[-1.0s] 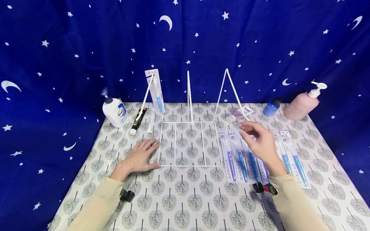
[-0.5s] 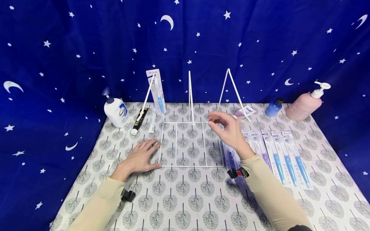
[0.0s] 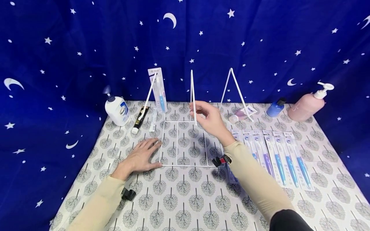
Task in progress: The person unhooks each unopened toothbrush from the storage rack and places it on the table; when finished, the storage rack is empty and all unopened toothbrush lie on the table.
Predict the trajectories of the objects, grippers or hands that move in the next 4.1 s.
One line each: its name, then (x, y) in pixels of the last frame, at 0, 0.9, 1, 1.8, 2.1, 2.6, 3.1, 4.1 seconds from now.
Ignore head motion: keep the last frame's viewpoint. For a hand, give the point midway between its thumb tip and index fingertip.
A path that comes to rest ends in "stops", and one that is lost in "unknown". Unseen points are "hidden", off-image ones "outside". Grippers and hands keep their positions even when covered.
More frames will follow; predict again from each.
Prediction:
packaged blue toothbrush: (159, 90) (159, 90) (159, 90) (157, 91) (157, 92) (156, 99) (155, 107) (151, 127)
right hand: (197, 110) (175, 92) (174, 91) (168, 90) (168, 93) (167, 99) (167, 107) (164, 128)

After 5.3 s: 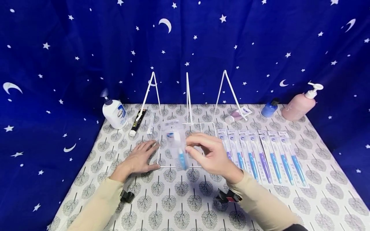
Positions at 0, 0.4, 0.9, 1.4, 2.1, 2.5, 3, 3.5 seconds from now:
packaged blue toothbrush: (178, 146) (222, 144) (263, 142) (291, 141) (310, 149) (311, 155) (309, 158) (307, 160)
right hand: (192, 147) (234, 146) (277, 142) (306, 138) (320, 143) (320, 147) (319, 150) (318, 152)

